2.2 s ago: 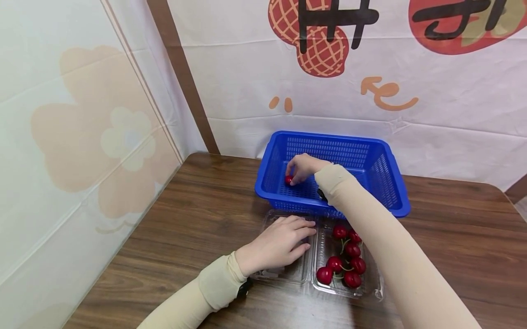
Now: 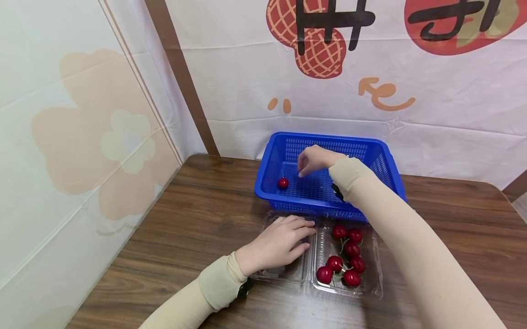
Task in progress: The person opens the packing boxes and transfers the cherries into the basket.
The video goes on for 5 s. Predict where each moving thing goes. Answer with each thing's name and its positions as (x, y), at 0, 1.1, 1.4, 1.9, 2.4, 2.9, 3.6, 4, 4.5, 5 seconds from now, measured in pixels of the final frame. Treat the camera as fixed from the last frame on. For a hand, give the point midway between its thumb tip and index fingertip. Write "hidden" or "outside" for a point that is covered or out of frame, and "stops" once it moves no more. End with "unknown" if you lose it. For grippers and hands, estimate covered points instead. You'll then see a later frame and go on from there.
right hand: (289, 173) (307, 172) (311, 173) (323, 179) (331, 188) (332, 205) (329, 233) (325, 247) (317, 263) (314, 272)

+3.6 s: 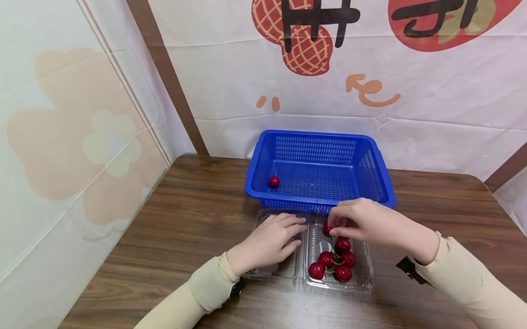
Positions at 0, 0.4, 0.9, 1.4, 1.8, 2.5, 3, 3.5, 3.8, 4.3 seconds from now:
red cherry: (316, 271) (316, 271) (316, 271) (316, 271) (316, 271) (316, 271) (317, 272) (317, 271) (319, 266) (324, 254)
right hand: (319, 230) (316, 245) (308, 260) (306, 269) (307, 275) (309, 275) (309, 274) (307, 273) (307, 269) (312, 256)

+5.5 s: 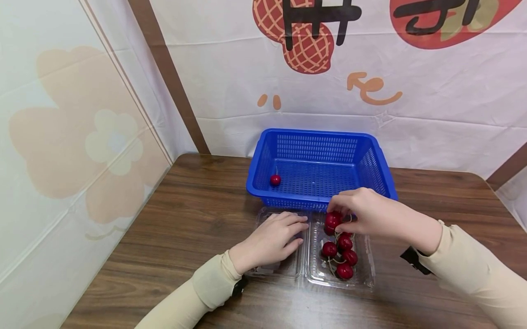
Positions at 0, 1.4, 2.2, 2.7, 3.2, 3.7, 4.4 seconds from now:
red cherry: (333, 219) (328, 178) (318, 168) (311, 166) (303, 163) (299, 162) (296, 166)
right hand: (322, 221) (316, 182) (306, 172) (298, 169) (292, 166) (287, 165) (285, 167)

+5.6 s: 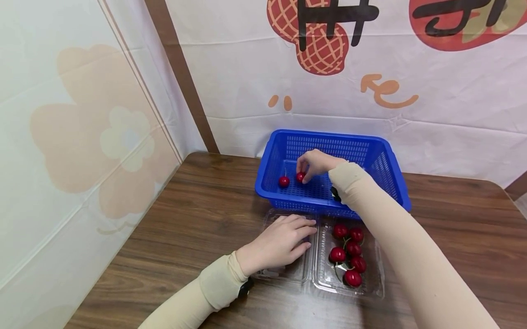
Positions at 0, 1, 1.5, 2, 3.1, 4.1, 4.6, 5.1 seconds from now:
right hand: (290, 177) (284, 180) (283, 181) (284, 181) (287, 176) (296, 169) (306, 167) (317, 166)

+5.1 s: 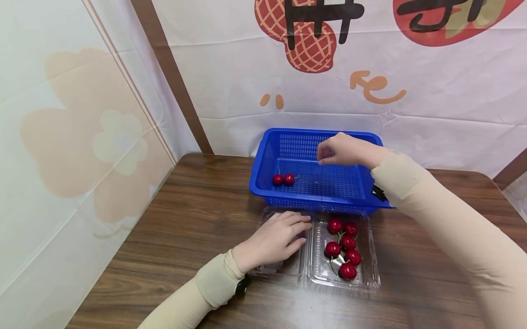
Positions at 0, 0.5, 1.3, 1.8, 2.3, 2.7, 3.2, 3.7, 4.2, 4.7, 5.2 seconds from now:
right hand: (309, 164) (320, 171) (330, 187) (331, 205) (331, 225) (329, 237) (329, 248) (325, 248) (321, 252) (320, 255) (319, 256)

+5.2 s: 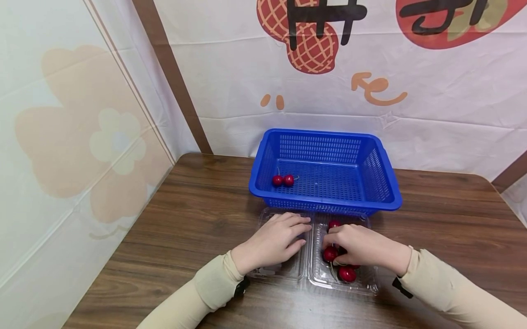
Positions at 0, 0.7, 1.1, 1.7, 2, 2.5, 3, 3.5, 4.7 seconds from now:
red cherry: (329, 254) (331, 251) (333, 246) (336, 237) (339, 232) (340, 224) (343, 218) (345, 208) (340, 178)
right hand: (319, 258) (318, 254) (320, 250) (324, 240) (326, 235) (328, 227) (330, 220) (331, 212) (327, 181)

